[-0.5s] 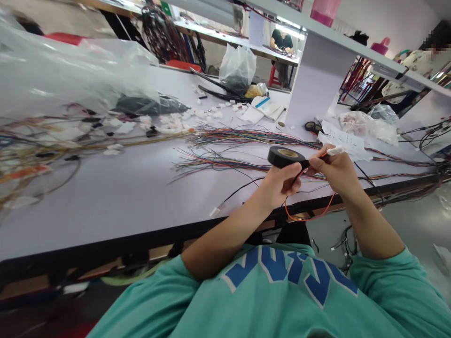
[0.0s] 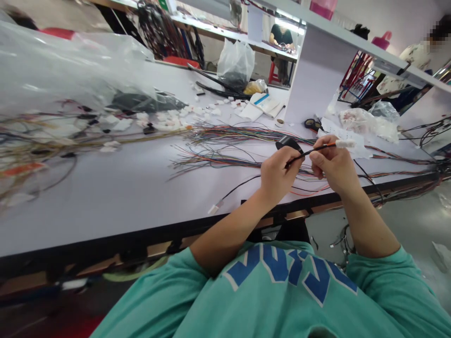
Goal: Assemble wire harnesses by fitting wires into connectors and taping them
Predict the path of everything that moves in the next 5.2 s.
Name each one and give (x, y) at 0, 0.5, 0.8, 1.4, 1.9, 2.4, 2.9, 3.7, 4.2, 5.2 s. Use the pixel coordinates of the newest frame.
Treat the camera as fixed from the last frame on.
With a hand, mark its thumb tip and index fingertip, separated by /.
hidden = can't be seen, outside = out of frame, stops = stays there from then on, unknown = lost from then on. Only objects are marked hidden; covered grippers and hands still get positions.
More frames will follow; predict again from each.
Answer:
black tape roll: (289, 146) (288, 147) (286, 159) (281, 169) (255, 160) (247, 157) (218, 180) (239, 192) (227, 191) (235, 176)
wire harness with white connector: (304, 155) (307, 156) (311, 160) (276, 144) (234, 146) (218, 153) (220, 160) (218, 164) (219, 173) (220, 181)
left hand: (300, 158)/(298, 163) (297, 146)/(299, 157) (306, 172)/(287, 152) (274, 150)/(271, 157) (240, 142)/(235, 154) (227, 147)/(218, 152) (224, 157)/(212, 161) (223, 160)/(216, 164) (221, 174)/(224, 175) (224, 182)/(225, 182)
right hand: (307, 151)/(315, 151) (306, 155)/(311, 161) (308, 150)/(316, 160) (271, 146)/(272, 142) (252, 172)/(253, 152) (246, 155)/(241, 152) (240, 171)/(241, 176) (246, 183)/(237, 181) (244, 179)/(234, 178) (240, 173)/(227, 177)

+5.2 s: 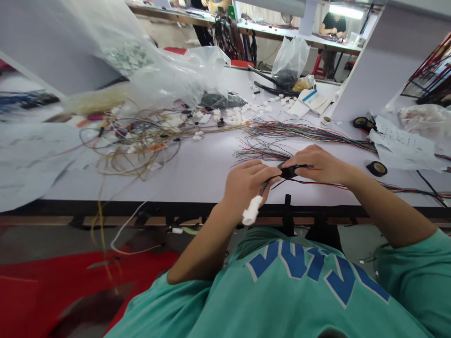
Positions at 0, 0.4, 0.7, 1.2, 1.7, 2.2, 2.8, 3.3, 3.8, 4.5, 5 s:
black tape roll: (288, 172) (290, 191) (291, 189) (292, 191) (295, 190) (293, 191) (292, 191) (304, 187) (311, 173) (312, 184) (308, 189)
wire harness with white connector: (276, 175) (277, 162) (275, 165) (278, 163) (287, 166) (283, 168) (288, 174) (289, 162) (289, 166) (303, 162) (300, 167)
left hand: (282, 177)/(282, 177) (281, 162)/(283, 164) (280, 163)/(280, 168) (283, 161)/(283, 164) (300, 171)/(297, 168) (295, 170)/(290, 173) (302, 177)/(303, 176) (299, 160)/(295, 164) (301, 165)/(298, 168) (315, 168)/(312, 167) (312, 168)/(304, 175)
right hand: (293, 170)/(281, 172) (303, 179)/(283, 172) (297, 208)/(288, 209) (291, 169)/(286, 173) (295, 176)/(294, 178) (298, 199)/(286, 200) (301, 175)/(291, 175) (309, 210)/(297, 211) (318, 172)/(308, 168) (317, 174)/(315, 172) (318, 178)/(311, 179)

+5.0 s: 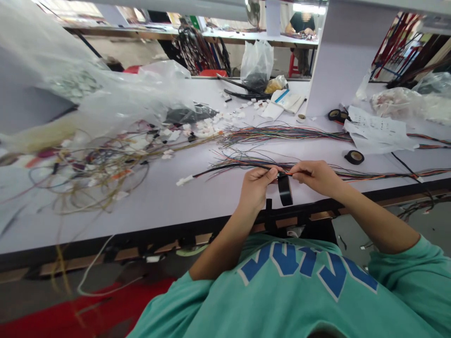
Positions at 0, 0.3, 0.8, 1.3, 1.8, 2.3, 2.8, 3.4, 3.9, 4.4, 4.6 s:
black tape roll: (285, 190) (285, 189) (287, 190) (287, 192) (302, 171) (294, 189) (315, 171) (293, 181) (299, 189) (293, 192) (299, 194)
wire harness with white connector: (271, 169) (271, 168) (271, 168) (269, 169) (273, 176) (274, 162) (272, 169) (280, 154) (281, 170) stops
left hand: (280, 169)/(277, 177) (279, 168)/(275, 177) (279, 169)/(276, 177) (281, 170)/(279, 180) (283, 176)/(287, 182) (285, 163)/(285, 166) (284, 171)/(284, 172) (288, 152)/(287, 158) (297, 171)/(297, 174) stops
right hand: (293, 177)/(287, 179) (292, 176)/(284, 177) (296, 173)/(285, 172) (289, 211)/(290, 212) (300, 180)/(294, 170) (303, 182)/(288, 174) (309, 184)/(302, 171) (306, 178)/(294, 171) (303, 177)/(294, 175) (308, 196)/(295, 194) (305, 208)/(300, 210)

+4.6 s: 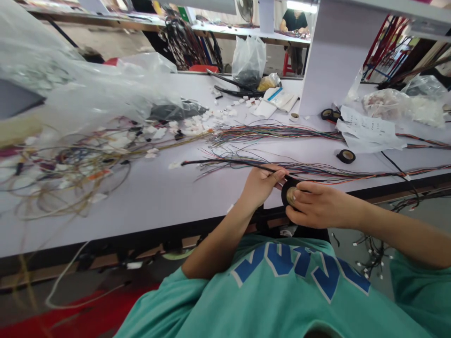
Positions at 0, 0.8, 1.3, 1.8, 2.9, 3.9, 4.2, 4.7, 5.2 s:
black tape roll: (291, 193) (297, 178) (300, 181) (299, 189) (307, 195) (303, 185) (303, 187) (311, 187) (318, 166)
wire harness with white connector: (271, 170) (284, 155) (287, 166) (291, 182) (282, 178) (293, 161) (292, 171) (291, 169) (296, 189)
left hand: (286, 172)/(289, 176) (298, 152)/(296, 159) (299, 165)/(298, 170) (299, 180)/(301, 183) (293, 178)/(296, 180) (302, 159)/(301, 164) (307, 171)/(305, 173) (306, 171)/(305, 173) (304, 184)/(307, 184)
right hand: (296, 208)/(292, 210) (312, 173)/(300, 168) (310, 176)/(299, 169) (304, 176)/(301, 170) (307, 214)/(300, 212) (311, 174)/(305, 173) (310, 175)/(304, 175) (309, 211)/(300, 211) (316, 180)/(305, 174)

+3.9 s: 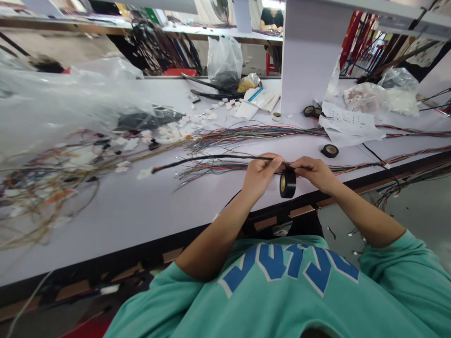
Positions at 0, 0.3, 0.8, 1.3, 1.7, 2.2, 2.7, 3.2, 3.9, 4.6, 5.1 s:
black tape roll: (288, 183) (287, 185) (295, 184) (301, 162) (292, 165) (291, 169) (289, 173) (288, 171) (312, 189) (298, 197) (299, 191)
wire harness with white connector: (275, 160) (275, 170) (274, 168) (280, 188) (284, 201) (278, 177) (303, 164) (310, 169) (317, 168) (305, 173) (296, 170)
left hand: (282, 157)/(283, 162) (289, 169)/(289, 171) (288, 169)/(289, 171) (288, 181)/(292, 181) (290, 190)/(291, 185) (290, 178)/(288, 179) (287, 180)/(282, 187) (295, 186)/(287, 181) (286, 185)/(295, 181) (291, 179)/(292, 178) (299, 175)/(294, 177)
right hand: (294, 172)/(288, 171) (293, 172)/(287, 172) (294, 208)/(286, 210) (300, 177)/(289, 171) (297, 177)/(284, 176) (287, 181)/(282, 175) (294, 164)/(302, 166) (300, 171)/(308, 171) (310, 175)/(312, 175) (300, 178)/(301, 177) (299, 168)/(301, 161)

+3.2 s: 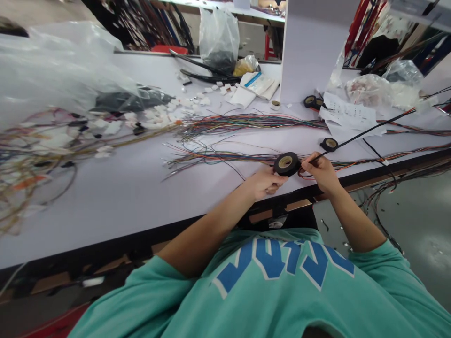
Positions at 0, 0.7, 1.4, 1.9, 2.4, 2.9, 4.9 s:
black tape roll: (286, 164) (311, 184) (295, 191) (296, 185) (306, 175) (297, 174) (315, 135)
wire harness with white connector: (309, 162) (317, 162) (303, 167) (294, 163) (292, 163) (287, 164) (277, 164)
left hand: (293, 180)/(284, 174) (283, 179)/(292, 175) (289, 173)/(290, 171) (298, 168)/(292, 170) (296, 167)/(295, 168) (295, 171)/(292, 171) (281, 161)/(279, 174)
right hand: (299, 164)/(307, 165) (309, 169)/(311, 169) (299, 172)/(300, 171) (298, 161)/(300, 154) (297, 181)/(301, 166) (297, 169)/(295, 168) (305, 140)/(304, 129)

